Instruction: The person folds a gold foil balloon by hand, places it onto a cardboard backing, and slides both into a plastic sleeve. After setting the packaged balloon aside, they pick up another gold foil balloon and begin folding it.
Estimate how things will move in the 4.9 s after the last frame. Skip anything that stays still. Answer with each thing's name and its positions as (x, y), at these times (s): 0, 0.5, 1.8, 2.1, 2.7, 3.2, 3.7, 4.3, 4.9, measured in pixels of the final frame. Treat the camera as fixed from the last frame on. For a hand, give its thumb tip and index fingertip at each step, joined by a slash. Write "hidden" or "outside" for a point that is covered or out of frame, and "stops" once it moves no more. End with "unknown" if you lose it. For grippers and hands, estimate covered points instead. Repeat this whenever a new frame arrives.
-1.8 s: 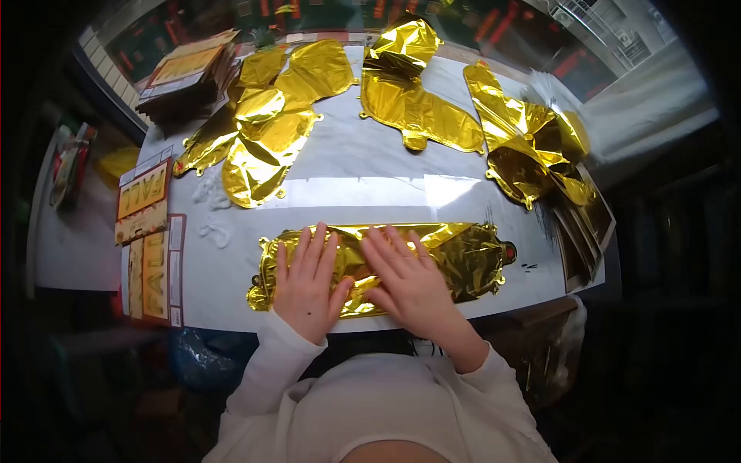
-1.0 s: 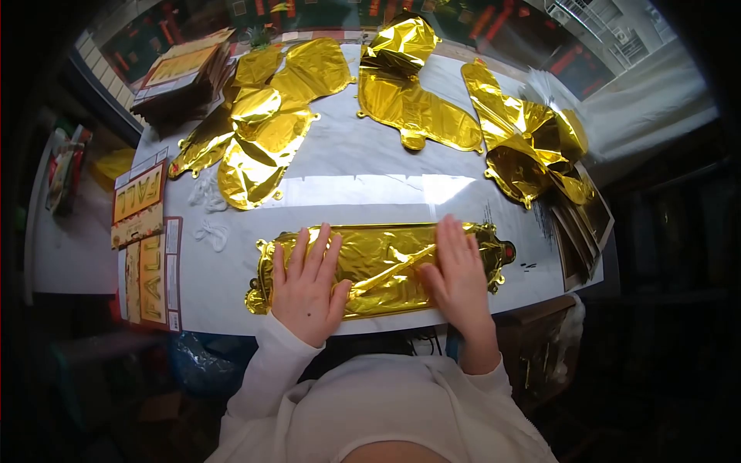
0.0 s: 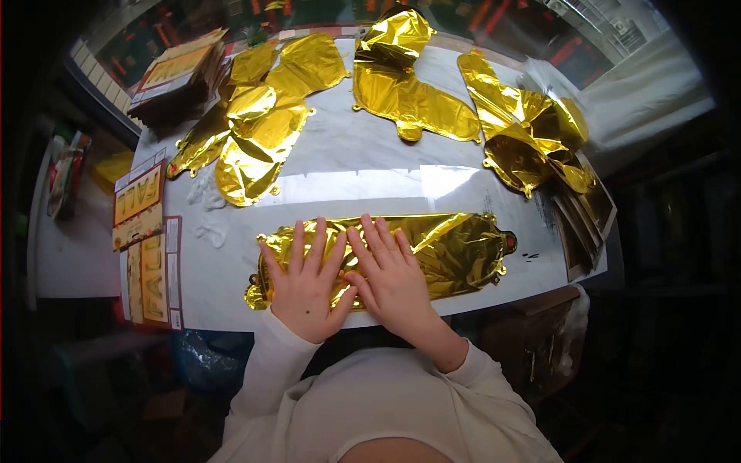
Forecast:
FALL printed cardboard backing: (152, 278) (152, 278) (152, 278) (152, 278) (152, 278) (152, 278) (152, 278) (151, 278) (148, 341)
left hand: (343, 289)/(341, 235) (345, 291)/(338, 234) (344, 294)/(342, 235) (342, 295)/(340, 236) (317, 285)/(312, 235) (360, 279)/(349, 230) (357, 279)/(349, 229) (183, 323)/(164, 299) (157, 410)/(150, 392)
right hand: (350, 275)/(353, 229) (342, 282)/(353, 230) (405, 253)/(433, 209) (436, 240)/(466, 204) unknown

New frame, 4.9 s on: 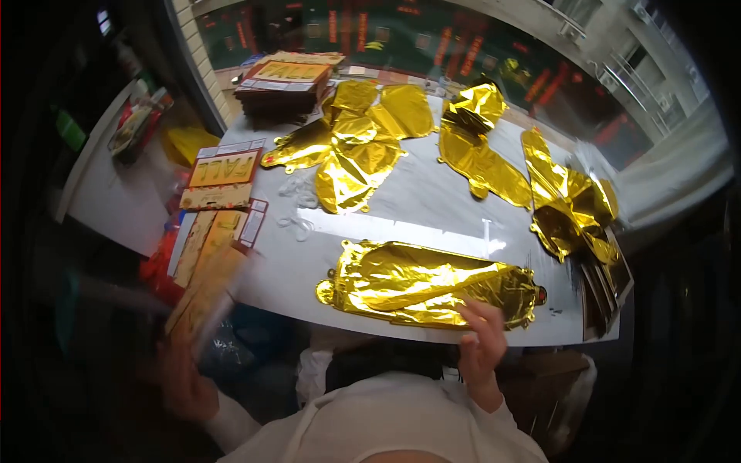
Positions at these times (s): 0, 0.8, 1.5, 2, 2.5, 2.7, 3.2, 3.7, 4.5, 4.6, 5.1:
long folded gold foil balloon: (428, 286) (428, 286) (428, 286) (428, 286) (427, 293) (427, 295) (426, 295) (428, 294) (471, 299) stops
FALL printed cardboard backing: (208, 295) (481, 280) (449, 289) (472, 284) (480, 290) stops
left hand: (187, 362)/(187, 343) (356, 303)/(362, 280) (362, 299)/(363, 273) (365, 302)/(366, 279) (331, 288)/(317, 280) (332, 287)/(317, 285) (333, 285)/(320, 263) (329, 292)/(318, 266) (446, 292)/(454, 257) (443, 294)/(448, 256) (451, 301)/(451, 260)
right hand: (464, 340)/(460, 305) (500, 313)/(533, 286) (435, 346)/(446, 306) (453, 324)/(460, 294) (466, 327)/(474, 298) (466, 328)/(474, 299) (466, 327)/(474, 300) (467, 327)/(475, 300) (469, 333)/(475, 313) (470, 333)/(475, 314) (478, 330)/(480, 315)

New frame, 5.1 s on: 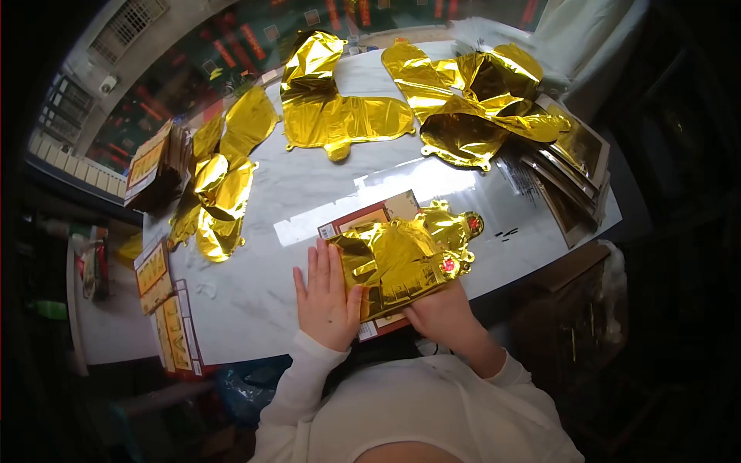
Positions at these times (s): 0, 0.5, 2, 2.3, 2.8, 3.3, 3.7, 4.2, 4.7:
long folded gold foil balloon: (399, 260) (405, 258) hidden (398, 254) (402, 248) (402, 244) stops
FALL printed cardboard backing: (375, 264) (381, 262) (491, 210) stops
right hand: (403, 304)/(396, 287) (391, 309)/(389, 288) (498, 270)/(488, 232) (414, 299)/(405, 282) (384, 302)/(379, 274) (376, 282)/(371, 244) (375, 281)/(369, 265) (376, 270)/(370, 254) (371, 263)/(365, 249)

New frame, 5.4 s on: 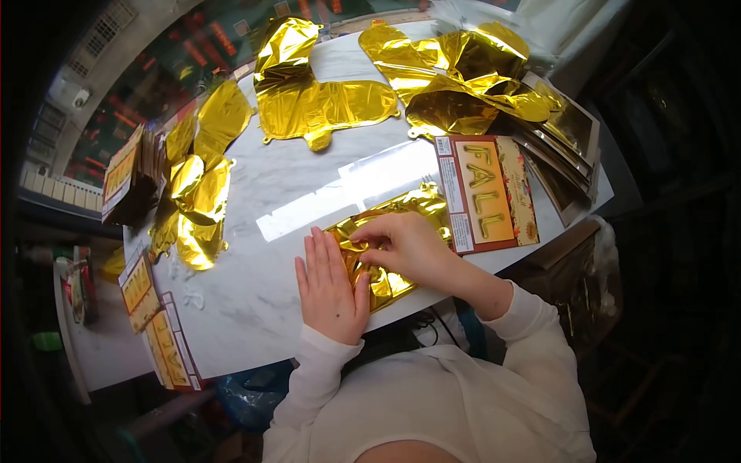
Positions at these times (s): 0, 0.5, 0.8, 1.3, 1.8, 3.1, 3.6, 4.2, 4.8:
long folded gold foil balloon: (388, 237) (385, 236) (383, 239) (385, 241) (385, 243) (390, 252) (390, 253) (390, 239) (390, 239)
right hand: (363, 257)/(357, 237) (365, 258)/(368, 248) (364, 255)/(372, 248) (358, 256)/(359, 247) (359, 251)/(359, 244) (341, 233)/(338, 214) (349, 233)/(348, 212) (342, 275)/(332, 219) (392, 292)/(383, 260)

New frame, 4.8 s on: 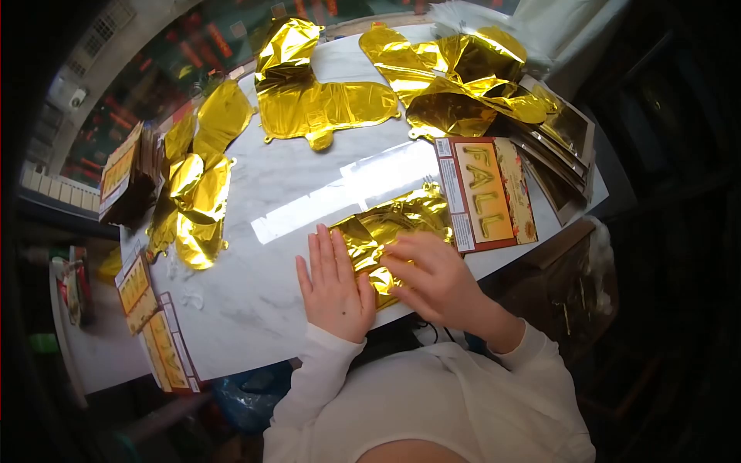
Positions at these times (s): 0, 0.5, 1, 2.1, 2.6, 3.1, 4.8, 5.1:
long folded gold foil balloon: (390, 237) (391, 241) (396, 238) (391, 241) (387, 239) (430, 219) stops
FALL printed cardboard backing: (485, 193) (485, 193) (485, 193) (485, 193) (485, 193) (485, 193) (333, 267) (331, 274)
right hand: (395, 290)/(387, 258) (393, 298)/(382, 280) (379, 282)/(362, 248) (379, 267)/(376, 259) (389, 269)/(381, 259) (390, 275)/(374, 257) (368, 335)/(366, 323) (361, 327)/(360, 297)

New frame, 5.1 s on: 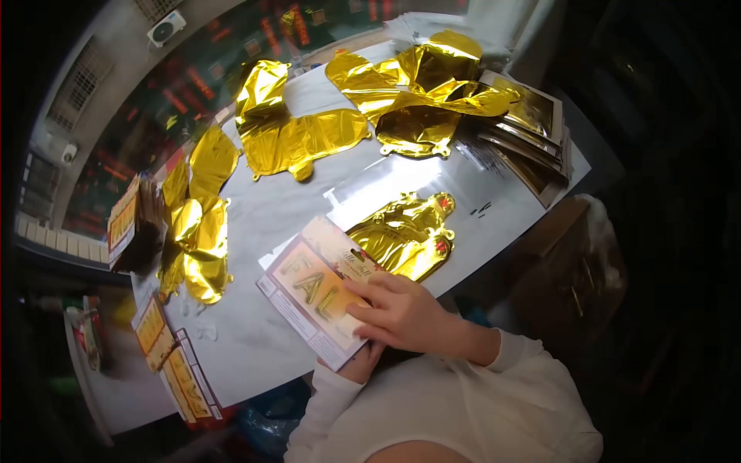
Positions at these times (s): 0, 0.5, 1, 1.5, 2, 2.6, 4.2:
FALL printed cardboard backing: (325, 289) (346, 271) (352, 266) (351, 267) (346, 270) (346, 276) (346, 276)
left hand: (384, 332)/(374, 299) (391, 329)/(361, 294) (310, 332)/(271, 295) (381, 300)/(373, 246) (382, 316)/(372, 257) (388, 322)/(372, 256) unknown
right hand: (361, 335)/(355, 307) (387, 305)/(378, 275) (389, 298)/(382, 272) (394, 290)/(381, 266) (404, 277)/(395, 252) (422, 214)/(427, 184) (406, 222)/(410, 203)

